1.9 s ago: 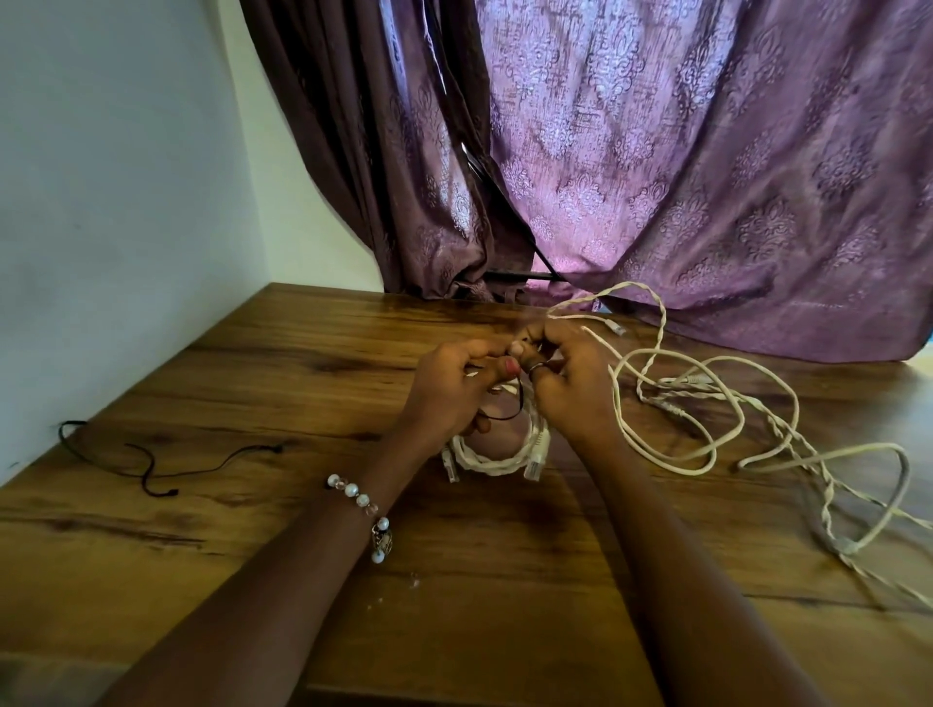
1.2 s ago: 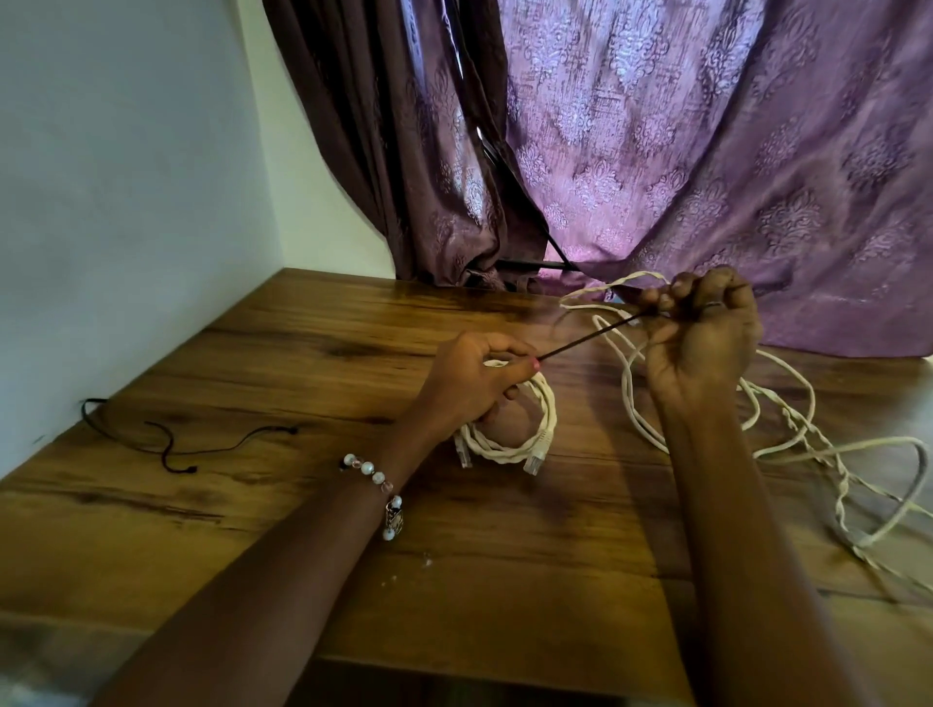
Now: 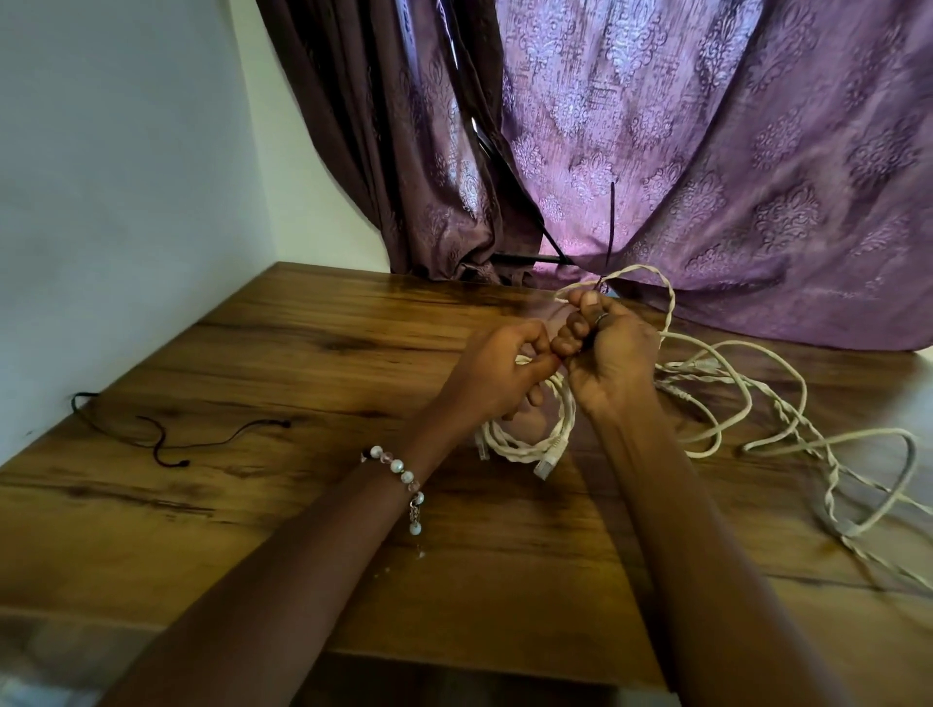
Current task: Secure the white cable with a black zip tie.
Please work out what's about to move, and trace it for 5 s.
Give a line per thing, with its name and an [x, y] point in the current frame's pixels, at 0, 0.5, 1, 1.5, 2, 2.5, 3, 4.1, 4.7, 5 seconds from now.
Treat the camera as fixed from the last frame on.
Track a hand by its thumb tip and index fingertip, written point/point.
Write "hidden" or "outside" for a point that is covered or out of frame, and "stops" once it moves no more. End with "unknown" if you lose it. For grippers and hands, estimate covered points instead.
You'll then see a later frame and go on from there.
coiled white cable: [528, 414] [531, 416] [545, 423] [528, 393] [493, 390] [481, 391] [504, 414] [500, 395] [473, 391] [495, 398]
black zip tie: [598, 292] [581, 348] [573, 370] [539, 345] [500, 375] [497, 370] [529, 365] [516, 350] [488, 350] [515, 353]
left hand: [549, 356]/[543, 363] [560, 358]/[544, 367] [567, 392]/[564, 367] [533, 348]/[541, 327] [504, 357]/[512, 343] [483, 372]/[495, 355] [521, 390]/[522, 389] [513, 353]/[508, 345] [476, 368]/[489, 358] [507, 370]/[510, 351]
right hand: [577, 305]/[568, 299] [588, 305]/[577, 298] [556, 362]/[537, 350] [524, 372]/[519, 374] [509, 369]/[499, 349] [502, 365]/[488, 356] [527, 336]/[525, 340] [535, 323]/[536, 340] [494, 375]/[476, 362] [528, 340]/[524, 346]

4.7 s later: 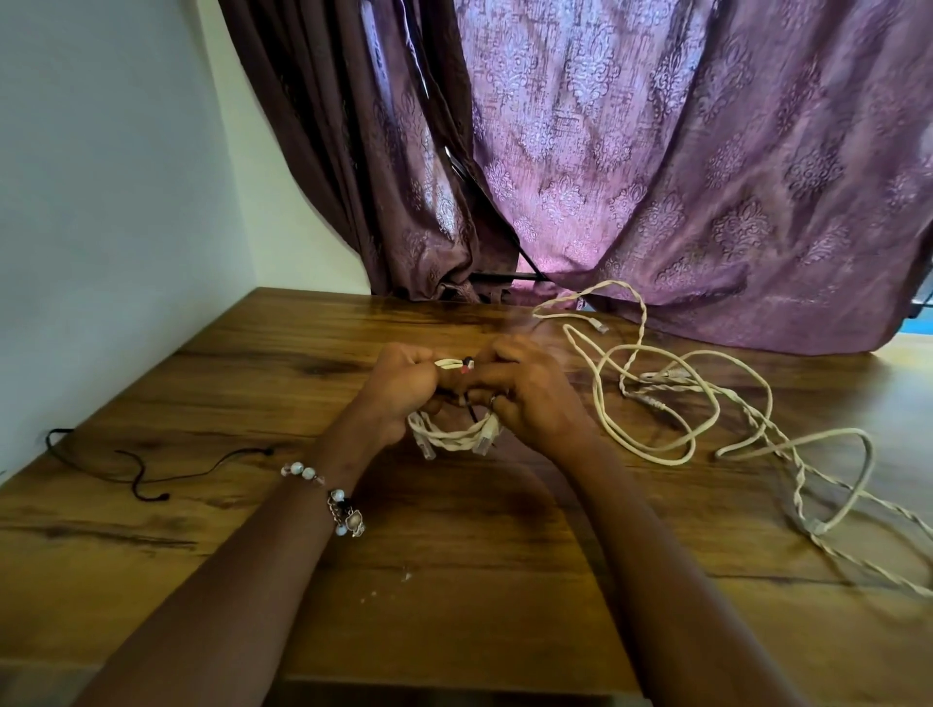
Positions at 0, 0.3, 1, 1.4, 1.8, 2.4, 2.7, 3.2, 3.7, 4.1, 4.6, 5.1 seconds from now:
coiled white cable: [455, 410] [476, 416] [495, 418] [502, 418] [497, 414] [466, 406] [459, 409] [475, 408] [470, 398] stops
black zip tie: [468, 369] [494, 371] [508, 374] [516, 377] [511, 370] [475, 361] [471, 359] [485, 360] [480, 351] [473, 350] [478, 352] [481, 352]
left hand: [457, 386]/[469, 377] [487, 387]/[489, 368] [498, 378]/[493, 371] [512, 378]/[514, 357] [503, 381]/[504, 349] [481, 378]/[477, 356] [460, 380]/[475, 360] [485, 373]/[488, 357] [476, 363]/[473, 344] [469, 359]/[468, 341] [477, 360]/[474, 340] [478, 365]/[479, 345]
right hand: [474, 393]/[456, 381] [506, 358]/[503, 364] [513, 367]/[510, 366] [516, 392]/[496, 385] [508, 390]/[493, 391] [482, 389]/[480, 377] [474, 400]/[458, 388] [495, 359]/[490, 349] [501, 356]/[502, 333] [497, 358]/[494, 348] [500, 368]/[497, 366] [504, 370]/[502, 360]

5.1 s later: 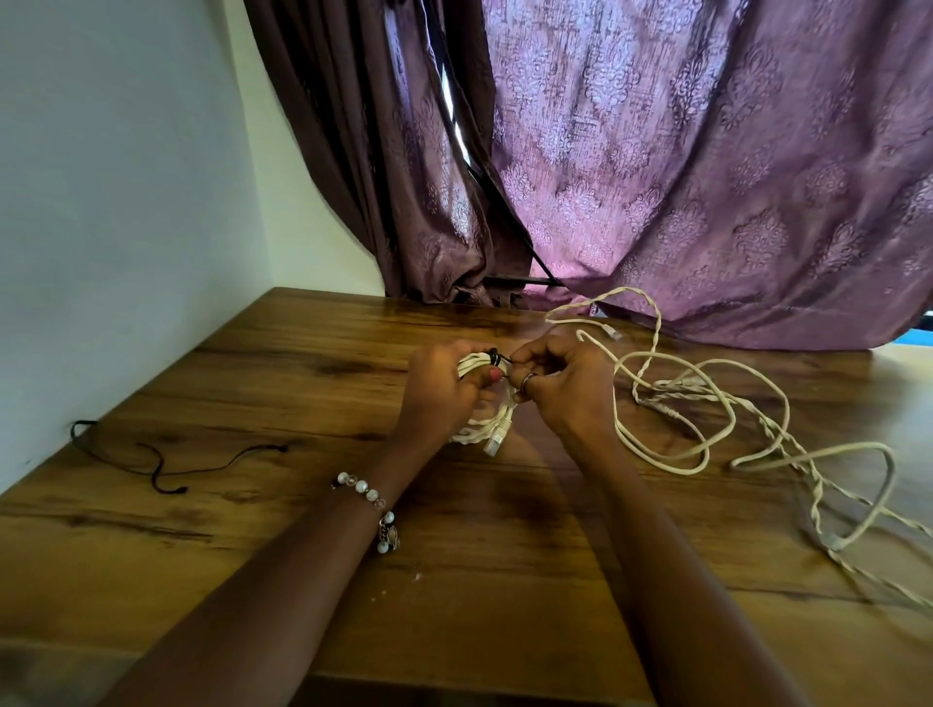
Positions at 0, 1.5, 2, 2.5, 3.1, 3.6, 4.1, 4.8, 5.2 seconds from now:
left hand: [491, 369]/[492, 349] [501, 377]/[504, 354] [498, 362]/[497, 347] [510, 377]/[511, 349] [513, 377]/[514, 347] [490, 342]/[494, 334] [499, 354]/[500, 328] [506, 373]/[504, 343] [506, 380]/[505, 349]
right hand: [516, 374]/[514, 364] [529, 383]/[542, 354] [508, 364]/[516, 354] [533, 373]/[546, 337] [537, 379]/[548, 342] [507, 354]/[508, 341] [516, 360]/[512, 362] [525, 376]/[525, 361] [527, 377]/[520, 361]

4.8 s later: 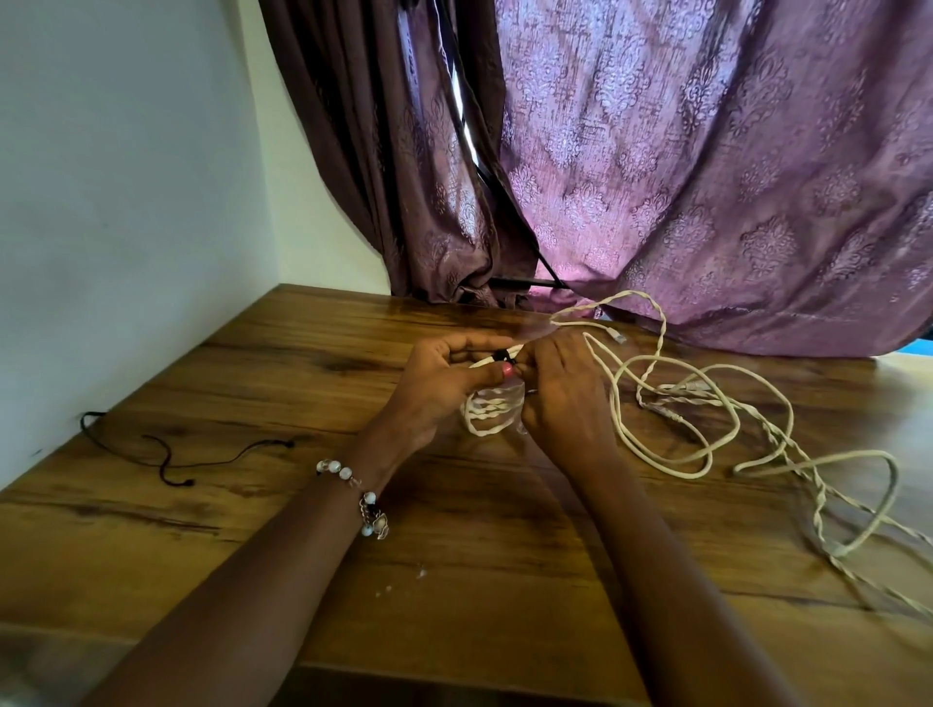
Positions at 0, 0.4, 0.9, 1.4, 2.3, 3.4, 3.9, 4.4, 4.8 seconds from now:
coiled white cable: [494, 395] [494, 401] [508, 401] [504, 410] [505, 411] [506, 404] [502, 400] [498, 397] [491, 406]
left hand: [512, 374]/[511, 344] [512, 380]/[512, 350] [520, 378]/[514, 346] [515, 381]/[509, 357] [511, 383]/[503, 355] [512, 373]/[499, 354] [511, 368]/[502, 351] [505, 369]/[492, 350] [505, 382]/[502, 356]
right hand: [531, 377]/[531, 362] [533, 378]/[526, 362] [530, 349]/[527, 352] [534, 373]/[525, 362] [515, 372]/[521, 359] [522, 363]/[524, 358] [519, 362]/[522, 356] [521, 357]/[518, 343] [516, 382]/[519, 364]

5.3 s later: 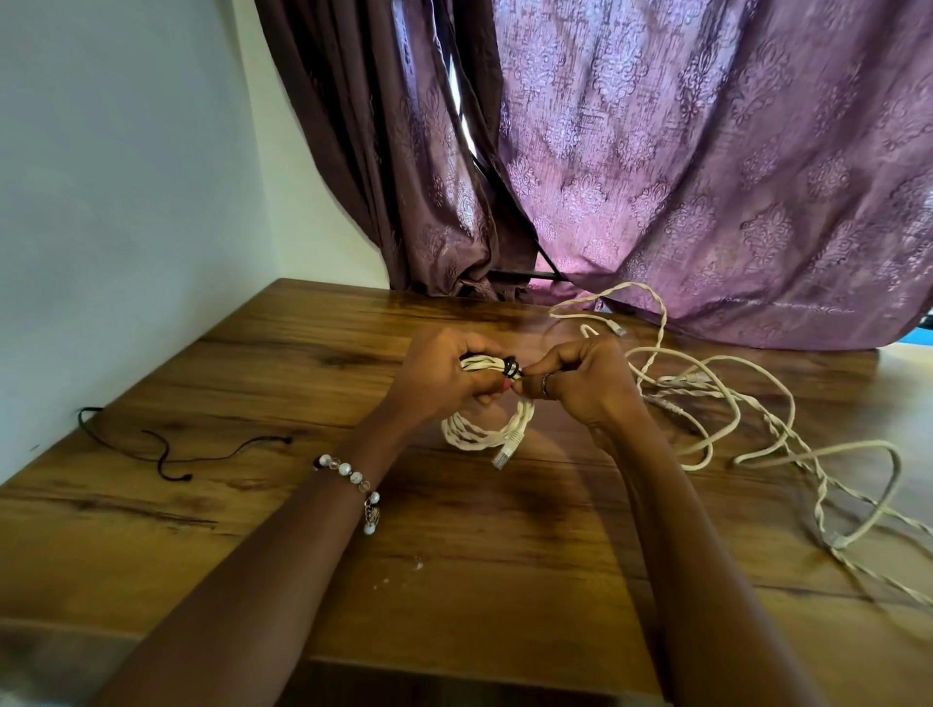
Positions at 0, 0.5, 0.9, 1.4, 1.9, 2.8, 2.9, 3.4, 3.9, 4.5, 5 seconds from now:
black zip tie: [512, 367] [511, 371] [509, 370] [505, 368] [503, 372] [506, 378] [506, 377] [505, 375] [504, 374] [504, 372] [495, 346]
left hand: [505, 379]/[510, 352] [503, 384]/[510, 356] [505, 389]/[508, 357] [506, 391]/[505, 360] [500, 398]/[499, 367] [500, 401]/[505, 369] [501, 400]/[507, 369] [501, 400]/[507, 368] [501, 399]/[500, 358] [502, 393]/[495, 359] [492, 361]/[478, 343]
right hand: [527, 391]/[524, 381] [516, 388]/[520, 374] [517, 381]/[531, 348] [518, 382]/[516, 367] [527, 385]/[516, 373] [534, 373]/[532, 352] [534, 377]/[531, 352] [526, 373]/[521, 350] [517, 379]/[527, 355] [507, 382]/[513, 368] [507, 364]/[504, 337]

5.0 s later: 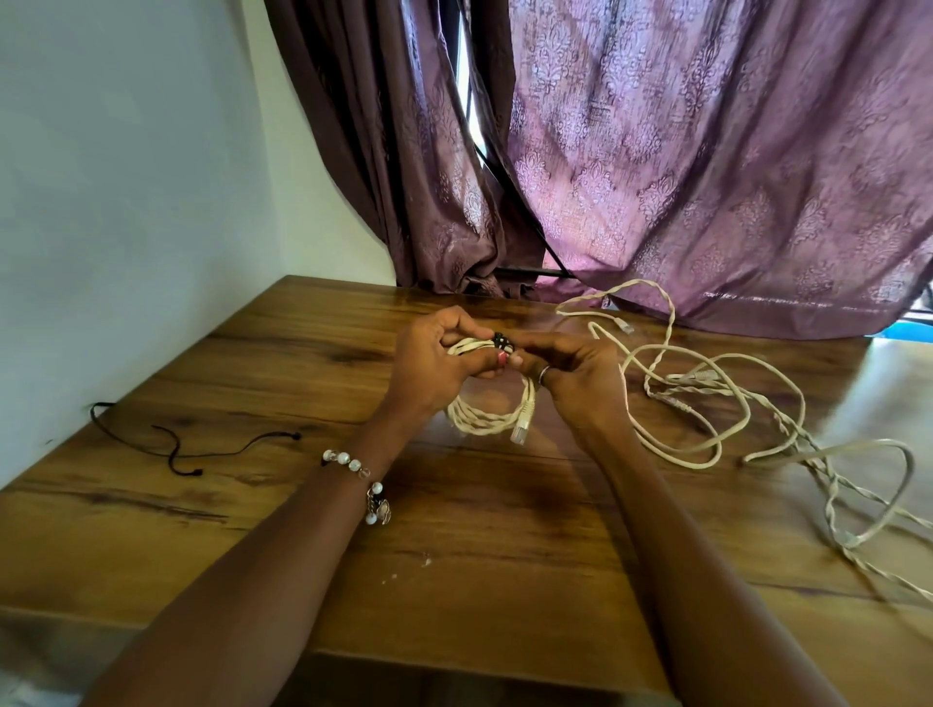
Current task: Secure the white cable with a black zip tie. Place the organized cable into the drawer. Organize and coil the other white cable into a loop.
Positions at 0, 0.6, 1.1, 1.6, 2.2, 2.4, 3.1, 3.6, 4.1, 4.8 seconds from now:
coiled white cable: [490, 389] [491, 395] [505, 392] [499, 399] [490, 380] [499, 381] [914, 396] outside outside outside
black zip tie: [503, 344] [507, 350] [513, 347] [501, 353] [483, 338] [494, 341] outside outside outside outside
left hand: [500, 359]/[486, 341] [512, 371]/[495, 341] [502, 350]/[504, 338] [490, 335]/[488, 344] [464, 323]/[469, 330] [479, 322]/[484, 337] [900, 436]/outside outside [872, 459]/[894, 462] [594, 390]/[582, 376]
right hand: [515, 361]/[512, 335] [520, 354]/[519, 359] [523, 356]/[542, 330] [497, 375]/[506, 328] [500, 389]/[504, 354] [517, 376]/[523, 371] outside outside outside [700, 390]/[686, 387]

